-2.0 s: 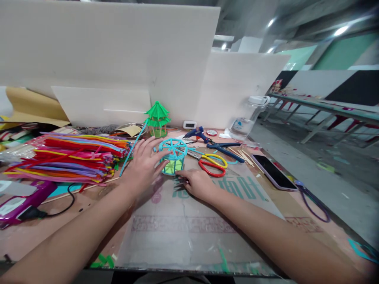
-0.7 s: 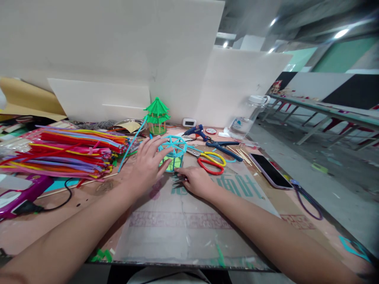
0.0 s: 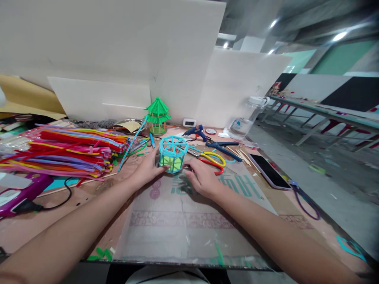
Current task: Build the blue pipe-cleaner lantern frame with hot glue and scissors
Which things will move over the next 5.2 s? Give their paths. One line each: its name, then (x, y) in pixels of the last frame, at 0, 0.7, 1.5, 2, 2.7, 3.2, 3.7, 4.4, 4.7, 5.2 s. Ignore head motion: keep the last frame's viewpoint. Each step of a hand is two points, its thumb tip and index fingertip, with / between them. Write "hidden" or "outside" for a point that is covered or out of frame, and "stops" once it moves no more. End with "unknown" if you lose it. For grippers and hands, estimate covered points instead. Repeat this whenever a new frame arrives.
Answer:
left hand: (171, 164)/(168, 143) (168, 166)/(164, 144) (168, 166)/(164, 143) (168, 166)/(164, 144) (169, 166)/(164, 144) (161, 159)/(162, 151) (159, 161)/(160, 157) (133, 150)/(128, 151) (131, 154)/(128, 156) (146, 151)/(143, 152)
right hand: (184, 171)/(181, 165) (193, 167)/(189, 159) (191, 168)/(187, 164) (191, 167)/(188, 165) (193, 165)/(191, 161) (208, 155)/(203, 145) (209, 155)/(206, 151) (209, 155)/(206, 151) (209, 155)/(206, 151) (206, 152)/(203, 150)

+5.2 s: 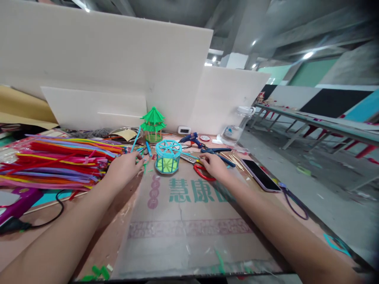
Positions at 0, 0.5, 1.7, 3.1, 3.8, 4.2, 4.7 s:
tiny blue pipe-cleaner piece: hidden hidden (187, 146) (172, 165) (158, 154) (160, 156) (156, 151)
left hand: (142, 159)/(139, 160) (141, 159)/(139, 161) (148, 157)/(147, 151) (170, 168)/(171, 165) (159, 156)/(161, 157) (161, 158)/(160, 158) (158, 153)/(157, 155)
right hand: (201, 158)/(198, 156) (186, 149)/(188, 146) (187, 149)/(189, 149) (172, 167)/(172, 173) (212, 146)/(209, 146) (214, 160)/(212, 160) (206, 157)/(204, 159)

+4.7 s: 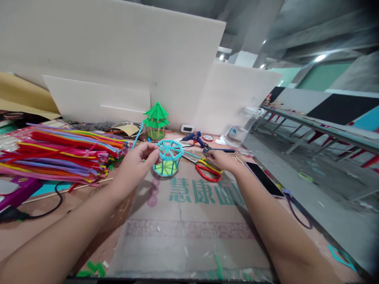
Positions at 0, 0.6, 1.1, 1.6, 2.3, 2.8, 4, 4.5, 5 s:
red and yellow scissors: (203, 166) (203, 166) (202, 167) (198, 171) (190, 181) (192, 182) (209, 167) (219, 164) (219, 164)
tiny blue pipe-cleaner piece: (159, 149) (161, 152) (164, 154) (164, 155) (166, 162) (167, 164) (166, 156) (164, 155) (168, 158)
left hand: (161, 151)/(159, 153) (162, 154)/(161, 157) (165, 157)/(163, 158) (164, 157)/(163, 159) (164, 167)/(167, 165) (166, 169)/(168, 171) (167, 158)/(164, 162) (166, 157)/(163, 161) (169, 161)/(165, 164)
right hand: (209, 157)/(207, 160) (204, 150)/(199, 140) (208, 174)/(200, 162) unknown

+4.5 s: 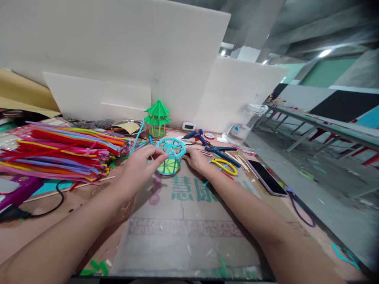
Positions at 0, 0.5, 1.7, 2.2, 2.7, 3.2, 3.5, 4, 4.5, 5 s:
tiny blue pipe-cleaner piece: (166, 154) (170, 156) (182, 154) (179, 156) (176, 159) hidden hidden hidden (173, 159) hidden
left hand: (168, 155)/(165, 159) (171, 159)/(167, 163) (165, 163)/(169, 156) (163, 165)/(172, 146) (174, 170)/(175, 152) (174, 171)/(174, 154) (174, 171)/(173, 155) (174, 172)/(173, 155) (172, 160)/(172, 156) (171, 160)/(171, 157)
right hand: (183, 156)/(182, 157) (202, 172)/(205, 174) (186, 153)/(184, 156) (182, 157)/(182, 160) (180, 159)/(179, 163) (181, 161)/(176, 166) (181, 160)/(177, 164) (181, 162)/(176, 165) (182, 162)/(174, 165) (182, 161)/(181, 165)

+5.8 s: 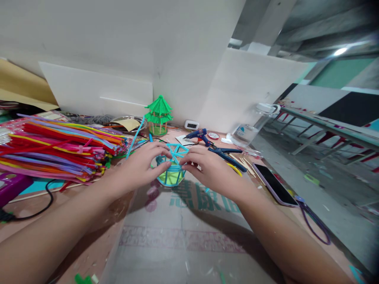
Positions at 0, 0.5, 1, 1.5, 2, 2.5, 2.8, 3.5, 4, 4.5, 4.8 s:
blue pipe-cleaner lantern frame: (172, 165) (173, 167) (173, 167) (173, 167) (173, 167) (177, 165) (190, 161) (193, 163) (191, 163) (189, 162) (187, 160)
red and yellow scissors: (233, 168) (233, 168) (233, 168) (219, 170) (227, 151) (212, 161) (231, 160) (246, 165) (242, 163) (237, 162) (233, 162)
tiny blue pipe-cleaner piece: hidden (179, 160) (169, 151) (159, 141) (162, 141) hidden hidden hidden hidden hidden hidden
left hand: (171, 162)/(171, 160) (174, 162)/(177, 159) (168, 155)/(166, 157) (160, 141)/(158, 147) (160, 142)/(158, 146) (162, 150)/(161, 153) (164, 151)/(166, 154) (162, 157)/(165, 156) (164, 157)/(167, 158) (163, 155)/(165, 157) (166, 154)/(166, 158)
right hand: (184, 164)/(180, 168) (185, 159)/(183, 164) (200, 160)/(197, 158) (222, 174)/(214, 162) (222, 158)/(224, 145) (202, 163)/(206, 156) (212, 169)/(217, 155) (222, 175)/(223, 156) (216, 173)/(221, 156) (214, 170)/(221, 154) (214, 164)/(219, 153)

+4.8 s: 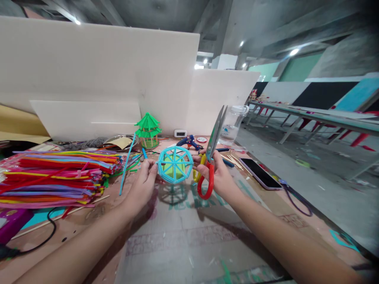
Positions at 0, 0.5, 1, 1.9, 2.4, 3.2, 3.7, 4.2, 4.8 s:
blue pipe-cleaner lantern frame: (175, 165) (174, 164) (170, 168) (165, 166) (165, 166) (165, 166) (165, 166) (166, 164) (165, 171)
red and yellow scissors: (207, 159) (211, 158) (204, 160) (187, 182) (186, 185) (203, 164) stops
tiny blue pipe-cleaner piece: hidden hidden hidden (162, 163) (164, 168) (150, 153) (168, 169) (174, 162) (172, 168)
left hand: (158, 164)/(159, 168) (153, 166)/(156, 163) (158, 162)/(156, 167) (161, 165)/(160, 168) (162, 170)/(163, 171) (150, 155)/(152, 151) (166, 170)/(167, 173) (169, 168)/(166, 161) (157, 174)/(164, 159)
right hand: (196, 164)/(201, 154) (199, 168)/(203, 155) (193, 165)/(197, 157) (180, 196)/(179, 183) (175, 198)/(178, 185) (204, 168)/(201, 157) (186, 165)/(183, 162) (176, 161)/(175, 165) (178, 166)/(176, 170)

